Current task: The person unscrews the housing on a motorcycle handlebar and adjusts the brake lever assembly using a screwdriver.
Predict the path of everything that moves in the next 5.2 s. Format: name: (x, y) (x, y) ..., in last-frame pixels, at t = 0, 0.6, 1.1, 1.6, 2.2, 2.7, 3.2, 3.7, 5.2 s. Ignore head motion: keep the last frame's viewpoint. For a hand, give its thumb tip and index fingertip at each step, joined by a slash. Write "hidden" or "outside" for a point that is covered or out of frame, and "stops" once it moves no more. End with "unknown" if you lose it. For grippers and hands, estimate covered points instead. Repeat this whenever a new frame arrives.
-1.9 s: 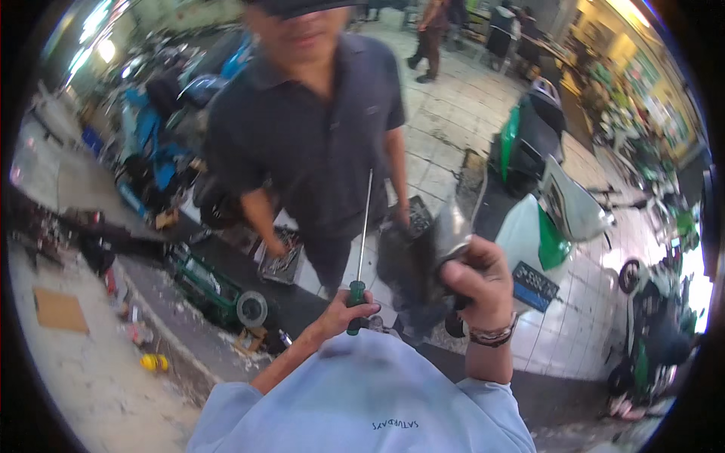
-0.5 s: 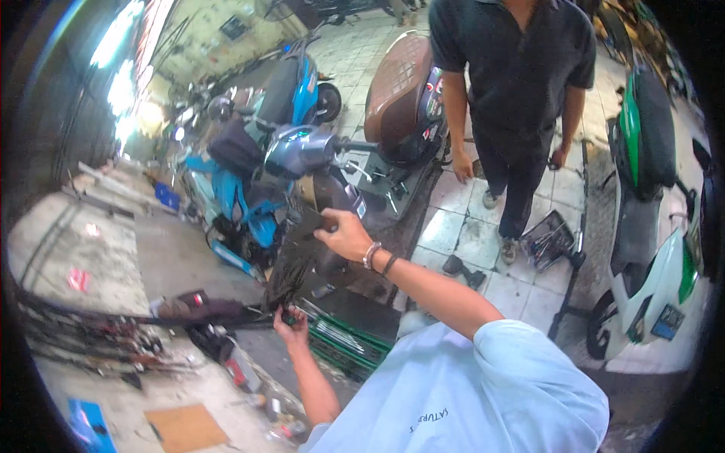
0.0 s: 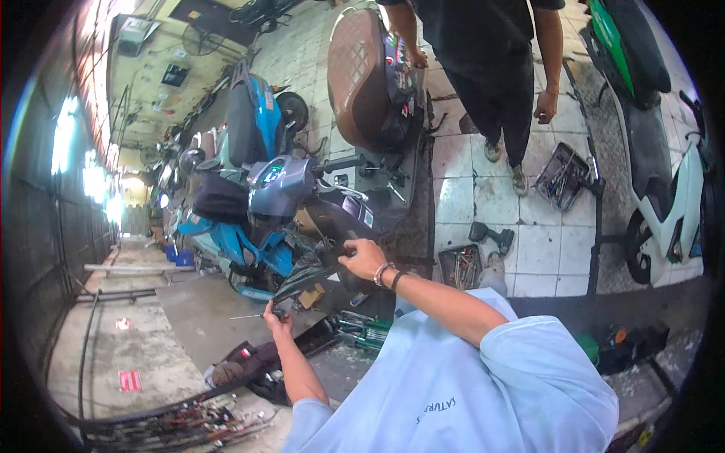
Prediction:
long screwdriver with green and black handle: (261, 316) (247, 239) (277, 229) (280, 232) (283, 233) (282, 218) (292, 217) (290, 221) (358, 293)
long black plastic panel: (308, 272) (298, 244) (315, 241) (315, 241) (315, 241) (316, 242) (315, 242) (315, 243) (306, 244)
left hand: (267, 295)/(271, 298) (268, 238)/(267, 238) (293, 226)/(298, 226) (299, 230)/(300, 231) (300, 229)/(301, 231) (299, 225)/(301, 224) (303, 224)/(304, 226) (301, 229)/(301, 229) (365, 294)/(376, 304)
right hand: (341, 254)/(345, 241) (337, 256)/(345, 252) (346, 251)/(356, 246) (349, 246)/(360, 242) (353, 246)/(360, 237) (352, 244)/(359, 236) (350, 245)/(356, 237) (347, 247)/(350, 237) (521, 274)/(515, 284)

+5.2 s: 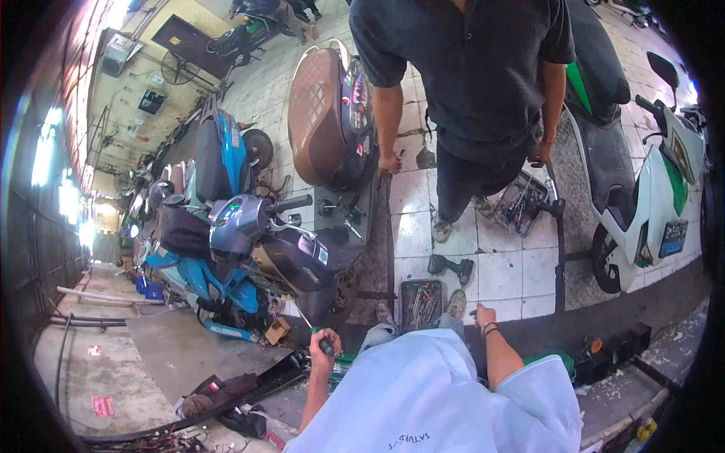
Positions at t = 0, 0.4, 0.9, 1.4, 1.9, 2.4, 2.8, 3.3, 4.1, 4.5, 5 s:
long screwdriver with green and black handle: (310, 326) (314, 320) (315, 319) (324, 298) (296, 281) (226, 308) (250, 303) (238, 295) (286, 294) (264, 307) (274, 260)
small black handlebar housing cover: hidden hidden hidden (411, 298) (315, 313) (296, 310) (281, 307) (263, 303) (270, 311) (243, 304) (262, 262)
left hand: (317, 327)/(329, 336) (327, 328)/(339, 338) (331, 329)/(341, 340) (348, 319)/(350, 320) (305, 320)/(308, 314) (248, 331)/(250, 329) (266, 328)/(269, 325) (269, 311)/(272, 310) (288, 315)/(291, 313) (278, 313)/(278, 317) (263, 263)/(268, 276)
right hand: (478, 301)/(474, 310) (456, 289)/(455, 293) (499, 315)/(497, 321) (412, 294)/(407, 294) (307, 306)/(314, 306) (280, 303)/(287, 286) (286, 302)/(289, 287) (251, 306)/(262, 297) (274, 290)/(270, 301) (246, 290)/(246, 301) (259, 270)/(270, 253)

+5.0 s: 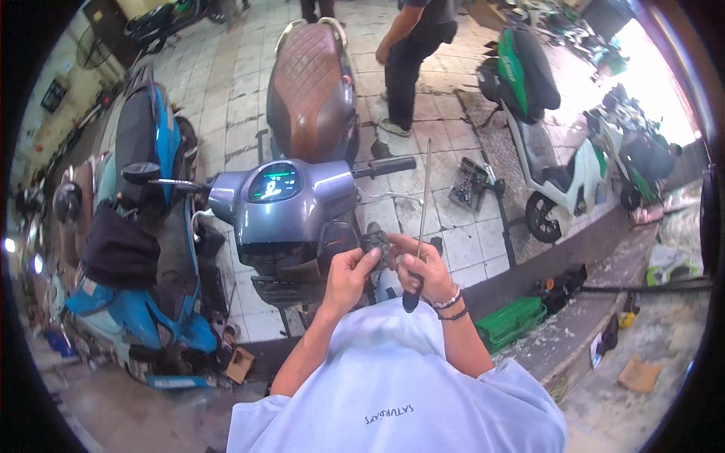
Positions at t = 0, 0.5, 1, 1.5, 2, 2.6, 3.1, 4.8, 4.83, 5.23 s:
long screwdriver with green and black handle: (421, 232) (398, 149) (380, 144) (339, 177) (354, 158) (357, 160) (350, 162) stops
small black handlebar housing cover: (376, 246) (402, 195) (383, 182) (363, 188) stops
left hand: (375, 248)/(378, 267) (382, 197)/(398, 205) (364, 198)/(376, 200) (372, 223)/(376, 224) (365, 207)/(370, 219) (364, 209)/(364, 214) (375, 206)/(377, 214) (378, 199)/(366, 199) (378, 200)/(367, 199) (380, 201)/(374, 204)
right hand: (400, 251)/(386, 231) (410, 192)/(392, 182) (385, 167)/(384, 178) (358, 186)/(361, 180) (353, 177)/(362, 180) (365, 179)/(368, 180) (359, 178)/(361, 174) stops

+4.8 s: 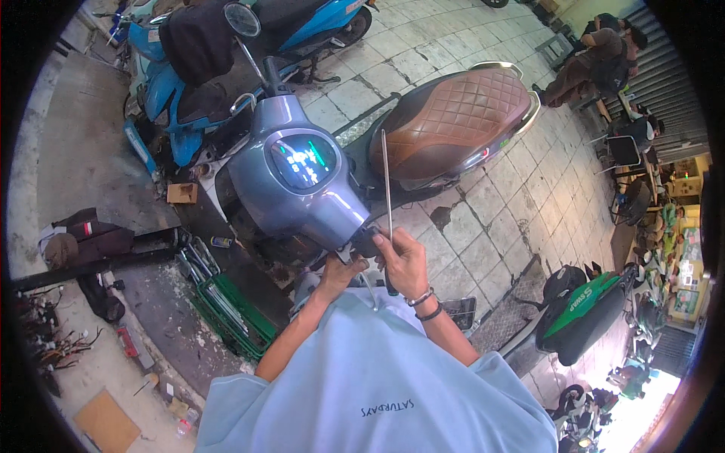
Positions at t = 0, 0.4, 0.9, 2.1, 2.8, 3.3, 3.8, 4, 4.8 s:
long screwdriver with green and black handle: (389, 213) (388, 214) (399, 220) (384, 219) (387, 217) (425, 246) (374, 255) (369, 257) (342, 251)
small black handlebar housing cover: (365, 241) (364, 243) (367, 240) (360, 251) (357, 251) (341, 261) (349, 239) (352, 247) (346, 235)
left hand: (368, 259)/(364, 246) (367, 260)/(363, 256) (370, 257)/(362, 248) (355, 246)/(360, 248) (353, 243)/(359, 245) (358, 268)/(356, 246) (345, 254)/(351, 237) (346, 263)/(353, 250) (350, 245)/(351, 231)
right hand: (375, 237)/(375, 233) (374, 238)/(378, 231) (377, 230)/(375, 231) (370, 239)/(381, 234) (366, 243)/(378, 235) (397, 255)/(398, 254) (365, 277)/(370, 269) (356, 276)/(370, 261) (348, 257)/(357, 255)

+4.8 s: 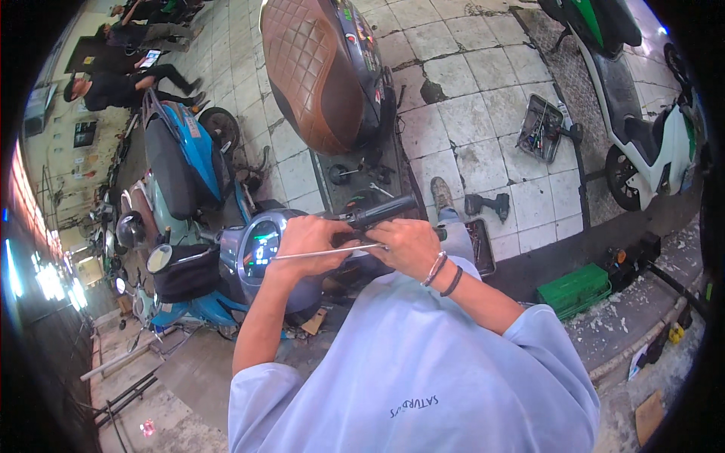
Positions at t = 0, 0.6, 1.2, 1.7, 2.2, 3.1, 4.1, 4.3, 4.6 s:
long screwdriver with green and black handle: (360, 248) (361, 259) (366, 270) (369, 274) stops

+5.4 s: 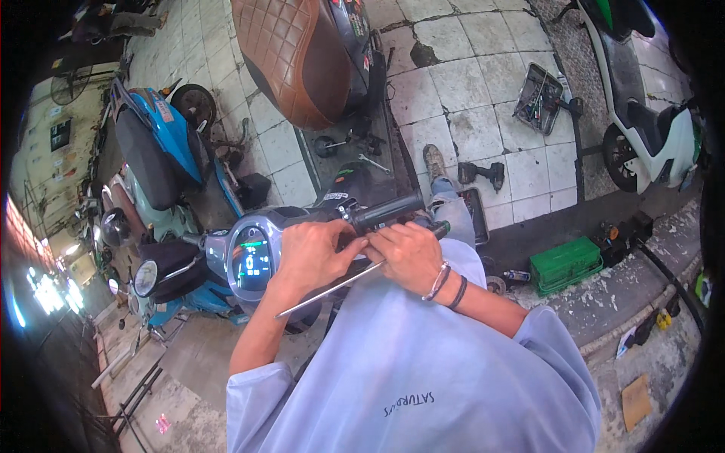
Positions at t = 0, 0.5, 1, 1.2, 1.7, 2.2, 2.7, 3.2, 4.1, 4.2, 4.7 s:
long screwdriver with green and black handle: (366, 272) (368, 271) (372, 283) (371, 283) (372, 286) (376, 287) (371, 295) (359, 272) (364, 274) (364, 273) (362, 283)
small black handlebar housing cover: (350, 240) (345, 241) (344, 253) (344, 251) (346, 254) (360, 255) (361, 252) (350, 248) (347, 247) (348, 245) (346, 252)
left hand: (359, 240)/(349, 233) (348, 247)/(336, 223) (347, 263)/(329, 234) (346, 260)/(326, 234) (347, 259)/(332, 247) (362, 266)/(349, 254) (354, 266)/(348, 240) (351, 261)/(343, 238) (353, 255)/(341, 231) (356, 254)/(340, 231) (357, 265)/(333, 245)
right hand: (370, 250)/(372, 236) (367, 253)/(372, 239) (369, 258)/(374, 244) (367, 256)/(374, 243) (368, 256)/(375, 242) (381, 261)/(377, 239) (370, 265)/(376, 233) (371, 259)/(372, 240) stops

